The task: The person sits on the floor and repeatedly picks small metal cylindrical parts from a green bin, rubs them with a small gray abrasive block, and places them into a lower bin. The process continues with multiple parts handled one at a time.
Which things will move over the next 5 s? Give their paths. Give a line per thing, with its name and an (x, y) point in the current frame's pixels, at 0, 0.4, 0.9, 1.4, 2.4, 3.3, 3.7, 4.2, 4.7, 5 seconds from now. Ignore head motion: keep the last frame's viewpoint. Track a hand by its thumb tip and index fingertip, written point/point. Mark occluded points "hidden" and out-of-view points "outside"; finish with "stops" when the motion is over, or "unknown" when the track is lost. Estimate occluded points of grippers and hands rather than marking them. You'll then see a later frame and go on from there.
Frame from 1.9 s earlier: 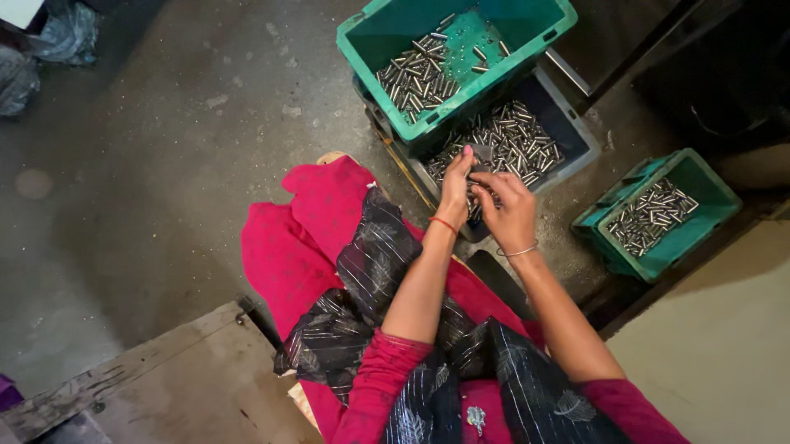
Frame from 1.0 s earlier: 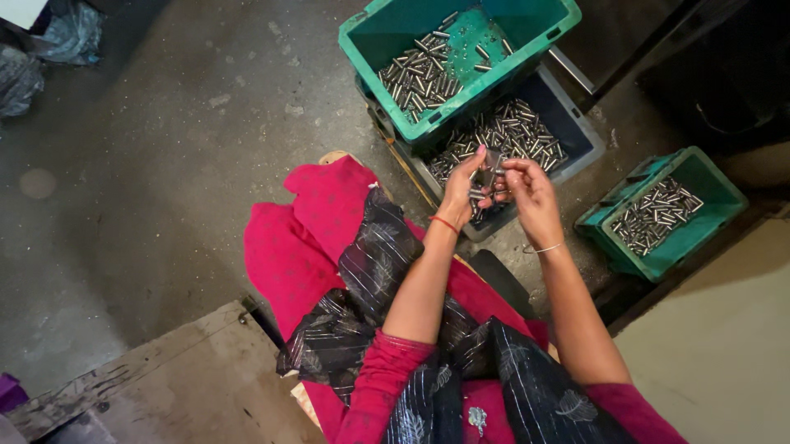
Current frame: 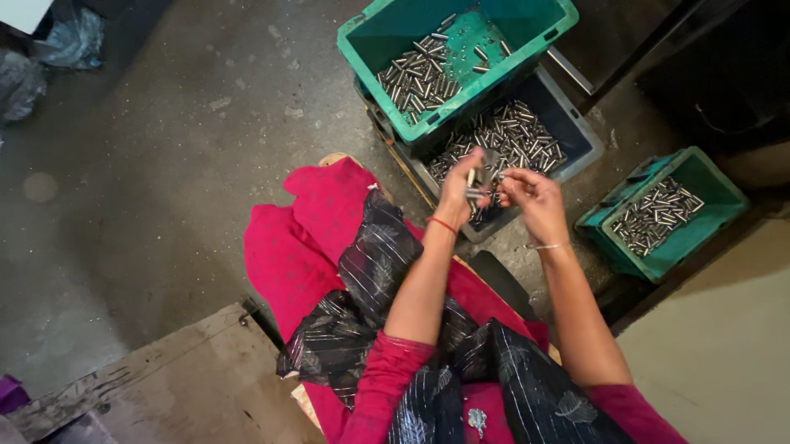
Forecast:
gray slotted metal gauge block: (488, 164) (451, 153) (474, 166) (481, 165) (466, 158) (471, 155) (473, 154) (469, 157) (479, 167) (483, 167)
handful of steel pins: (473, 189) (463, 178) (467, 183) (470, 188) (458, 176) (461, 178) (466, 180) (463, 178) (468, 189) (469, 189)
small steel pin: hidden (476, 183) (485, 167) (487, 170) hidden hidden hidden hidden hidden hidden
small steel pin: hidden hidden hidden hidden hidden hidden (469, 184) (485, 181) (488, 173) (490, 174)
left hand: (474, 150)/(478, 164) (440, 144)/(454, 158) (463, 147)/(477, 166) (471, 147)/(474, 166) (452, 145)/(458, 160) (457, 145)/(463, 158) (461, 145)/(467, 161) (455, 141)/(464, 163) (473, 144)/(477, 164) (469, 144)/(473, 164)
right hand: (504, 183)/(500, 174) (477, 190)/(485, 182) (499, 165)/(488, 161) (489, 172)/(491, 166) (507, 170)/(501, 166) (496, 190)/(505, 176) (477, 182)/(478, 176) (489, 181)/(492, 168) (493, 178)/(492, 168) (496, 176)/(492, 170)

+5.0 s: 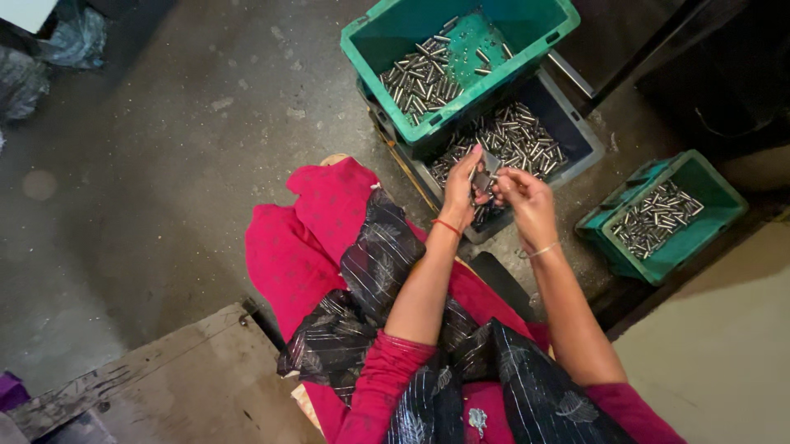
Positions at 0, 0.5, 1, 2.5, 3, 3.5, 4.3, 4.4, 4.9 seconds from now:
gray slotted metal gauge block: (488, 170) (494, 158) (494, 169) (494, 160) (499, 173) (460, 155) (485, 167) (485, 168) (492, 169)
handful of steel pins: (474, 192) (476, 192) (478, 192) hidden hidden (468, 186) (473, 186) (474, 187) (463, 180)
left hand: (474, 147)/(478, 168) (467, 148)/(481, 162) (481, 152)/(490, 167) (454, 147)/(486, 166) (493, 159)/(497, 171) (445, 141)/(458, 157) (477, 153)/(482, 157) (477, 154)/(484, 157) (487, 156)/(492, 158)
right hand: (501, 180)/(497, 173) (476, 193)/(479, 174) (507, 182)/(505, 173) (488, 183)/(497, 172) (507, 186)/(511, 176) (490, 194)/(507, 179) (503, 172)/(497, 167) (498, 173)/(498, 167) (503, 182)/(503, 173)

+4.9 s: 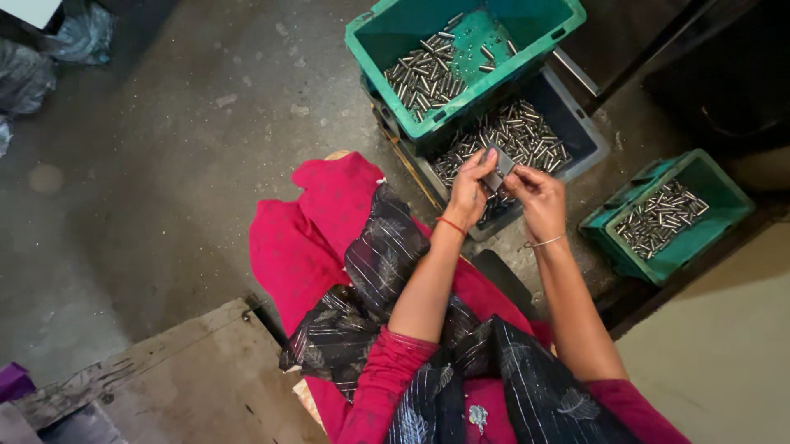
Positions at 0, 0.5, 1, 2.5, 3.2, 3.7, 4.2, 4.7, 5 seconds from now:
gray slotted metal gauge block: (497, 168) (454, 150) (471, 156) (488, 168) (478, 166) (491, 170) (485, 160) (486, 159) (496, 161)
small steel pin: (504, 176) (507, 203) hidden hidden hidden hidden hidden hidden hidden
left hand: (492, 154)/(498, 156) (440, 135)/(449, 148) (458, 146)/(483, 155) (479, 150)/(498, 156) (470, 147)/(485, 163) (482, 155)/(494, 165) (472, 147)/(482, 163) (473, 150)/(481, 159) (484, 147)/(485, 162)
right hand: (508, 180)/(509, 171) (510, 201)/(512, 192) (498, 176)/(498, 170) (508, 180)/(506, 171) (511, 186)/(504, 173) (512, 179)/(504, 169) (515, 181)/(511, 173) (438, 55)/(436, 41) (425, 81)/(387, 60)

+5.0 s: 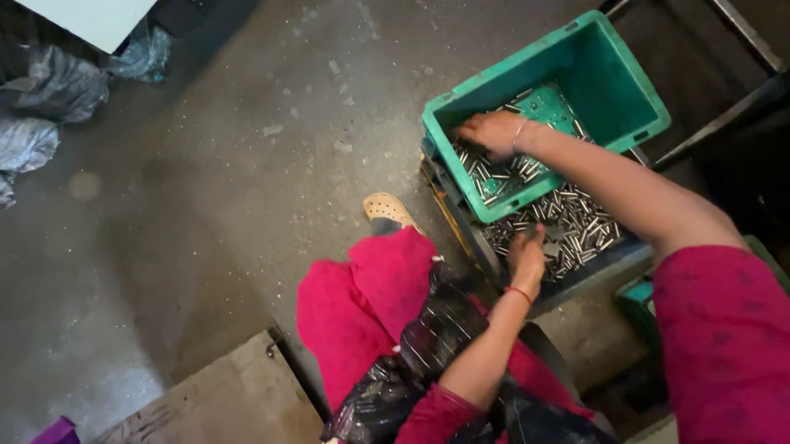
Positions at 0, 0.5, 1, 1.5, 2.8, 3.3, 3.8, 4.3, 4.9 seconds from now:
gray slotted metal gauge block: (551, 239) (580, 246) (582, 252) (582, 250) (559, 255) (552, 256) (558, 257) (544, 246) (545, 262)
handful of steel pins: (475, 150) (467, 141) (466, 141) (473, 144) (554, 294) (535, 268) (540, 272) (534, 265) (534, 267)
left hand: (540, 224)/(538, 237) (574, 234)/(567, 239) (578, 236)/(580, 247) (573, 234)/(576, 236) (539, 253)/(554, 258) (537, 245)/(550, 252) (538, 241)/(551, 260) (529, 236)/(539, 251) (531, 237)/(539, 258)
right hand: (489, 157)/(454, 132) (461, 167)/(442, 146) (456, 160)/(443, 141) (463, 162)/(455, 146) (568, 326)/(570, 318) (588, 266)/(585, 257) (583, 273)/(577, 263) (583, 297)/(599, 277) (595, 283)/(584, 272)

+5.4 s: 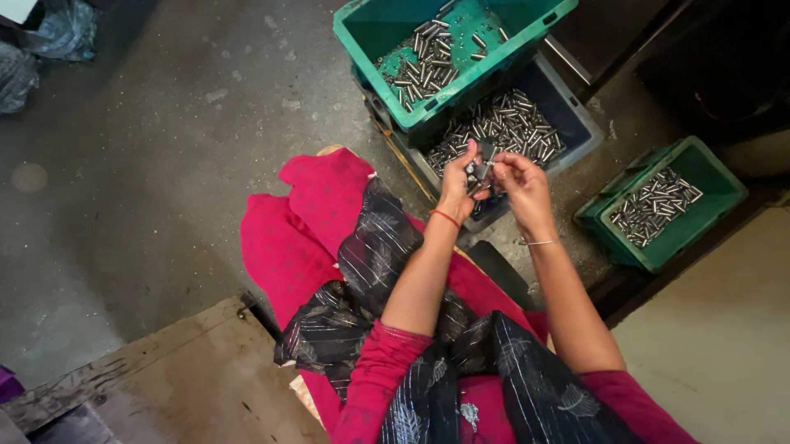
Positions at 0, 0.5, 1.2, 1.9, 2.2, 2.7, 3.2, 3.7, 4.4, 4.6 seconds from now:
gray slotted metal gauge block: (484, 159) (490, 160) (496, 163) (494, 160) (492, 157) (494, 159) (466, 140) (470, 140) (488, 146) (491, 148)
handful of steel pins: (474, 178) (476, 179) (478, 179) (475, 176) (473, 175) (476, 175) (461, 163) (467, 174) (476, 173) (479, 177)
small steel pin: (491, 163) (495, 165) (498, 173) (501, 177) (497, 170) (499, 170) hidden hidden hidden hidden
small steel pin: hidden hidden hidden hidden hidden hidden hidden (487, 177) (496, 153) (498, 155)
left hand: (469, 140)/(475, 162) (476, 145)/(480, 166) (482, 148)/(485, 169) (484, 139)/(486, 161) (478, 138)/(483, 157) (473, 140)/(477, 152) (445, 131)/(459, 146) (451, 137)/(468, 145) (474, 131)/(481, 151) (478, 132)/(483, 153)
right hand: (497, 167)/(494, 160) (492, 173)/(491, 169) (482, 176)/(486, 169) (486, 180)/(485, 172) (498, 170)/(504, 176) (504, 165)/(499, 182) (464, 177)/(475, 167) (496, 172)/(499, 156) (505, 157)/(498, 150) (505, 157)/(499, 154)

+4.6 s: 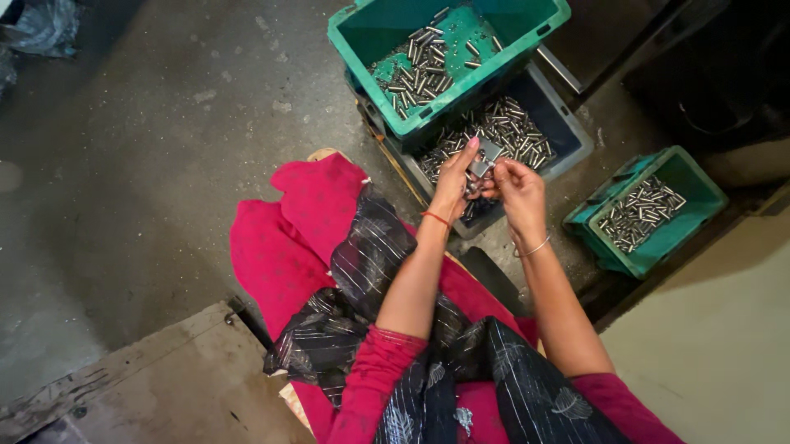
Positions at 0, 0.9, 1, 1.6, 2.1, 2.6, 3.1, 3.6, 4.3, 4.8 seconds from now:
gray slotted metal gauge block: (485, 157) (487, 163) (488, 162) (452, 148) (468, 152) (470, 156) (469, 154) (463, 147) (478, 157) (462, 151)
handful of steel pins: (473, 185) (470, 191) (472, 192) (452, 177) (460, 181) (465, 185) (465, 185) hidden hidden hidden
small steel pin: (491, 163) (491, 173) (492, 175) (504, 183) hidden hidden hidden hidden hidden hidden
small steel pin: hidden hidden hidden hidden (468, 177) (482, 165) (481, 166) hidden hidden hidden
left hand: (472, 141)/(477, 161) (476, 148)/(479, 167) (477, 148)/(480, 166) (437, 140)/(449, 155) (444, 141)/(459, 156) (451, 137)/(462, 157) (448, 136)/(459, 155) (441, 139)/(459, 151) (457, 137)/(467, 158) (441, 136)/(457, 152)
right hand: (499, 165)/(492, 163) (482, 178)/(484, 169) (478, 178)/(479, 174) (480, 167)/(509, 189) (471, 177)/(476, 172) (492, 171)/(488, 162) (487, 169)/(479, 162) (463, 195)/(463, 178) (484, 168)/(481, 163) (468, 189)/(477, 169)

